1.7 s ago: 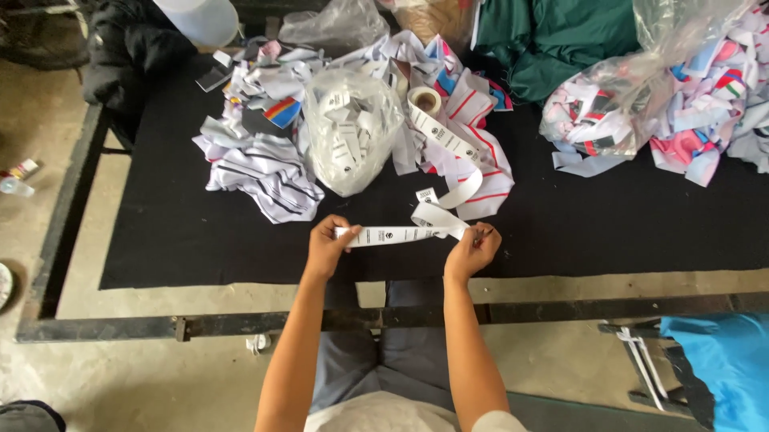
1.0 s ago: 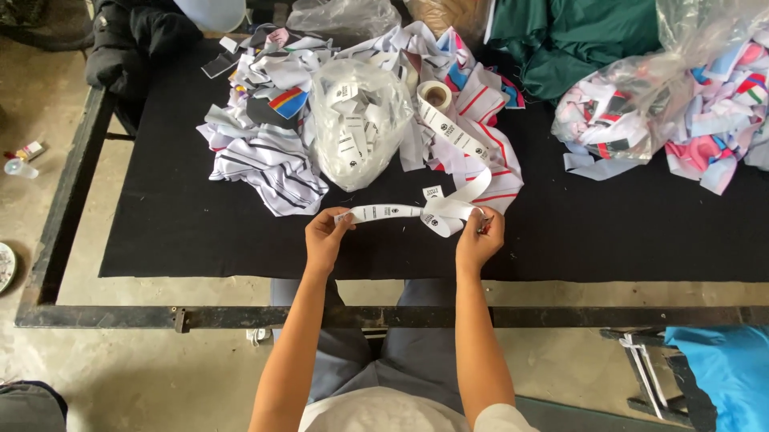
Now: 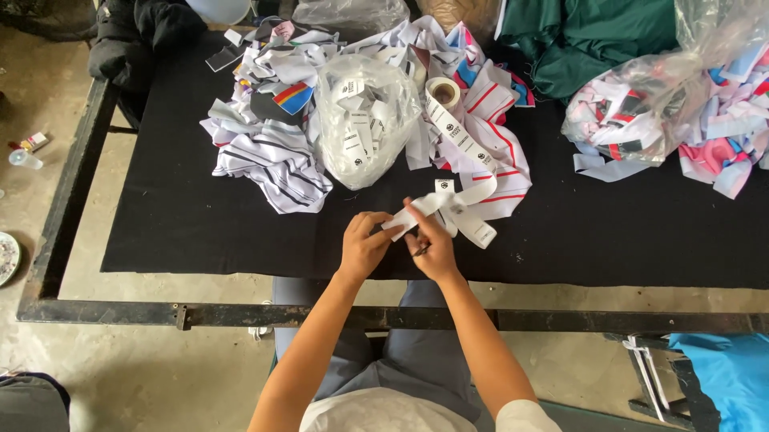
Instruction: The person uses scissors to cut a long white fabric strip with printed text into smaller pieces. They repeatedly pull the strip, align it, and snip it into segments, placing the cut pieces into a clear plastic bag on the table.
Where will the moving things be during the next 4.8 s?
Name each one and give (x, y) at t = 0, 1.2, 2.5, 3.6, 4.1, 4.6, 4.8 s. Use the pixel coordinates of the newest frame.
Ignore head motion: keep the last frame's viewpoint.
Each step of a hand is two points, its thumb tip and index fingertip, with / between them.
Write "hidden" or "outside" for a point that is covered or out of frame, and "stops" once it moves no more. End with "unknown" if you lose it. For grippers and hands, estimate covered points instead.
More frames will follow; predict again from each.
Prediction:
long white printed label strip: (435, 205) (458, 218) (430, 205) (426, 214) (433, 213) (440, 229) (438, 235)
small dark thread scissors: (421, 251) (512, 242) (411, 248) (441, 235) (455, 240) (466, 238) (456, 236)
left hand: (392, 226)/(400, 230) (336, 207)/(336, 213) (399, 238)/(408, 236) (362, 220)/(370, 225) (361, 219)/(365, 231) (383, 232)/(387, 235) (392, 243)/(392, 233)
right hand: (409, 236)/(409, 202) (514, 225)/(515, 221) (402, 237)/(397, 225) (441, 214)/(440, 217) (459, 216)/(456, 224) (470, 221)/(460, 223) (457, 219)/(448, 226)

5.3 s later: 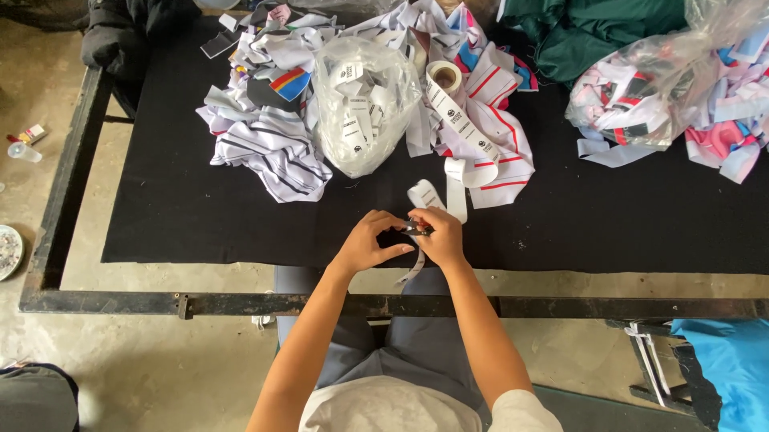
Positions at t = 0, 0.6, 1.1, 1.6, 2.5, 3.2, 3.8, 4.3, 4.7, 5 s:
long white printed label strip: (423, 214) (414, 219) (403, 206) (400, 204) (400, 214) stops
small dark thread scissors: (416, 229) (425, 226) (402, 240) (409, 231) (404, 222) stops
left hand: (413, 248)/(406, 227) (392, 237)/(399, 228) (373, 207)/(367, 184) (382, 214)/(378, 190) (384, 216)/(379, 196) (393, 225)/(389, 202) stops
right hand: (416, 222)/(411, 219) (424, 212)/(419, 205) (390, 233)/(379, 215) (404, 228)/(394, 220) (402, 220)/(404, 213) (404, 217)/(415, 219) stops

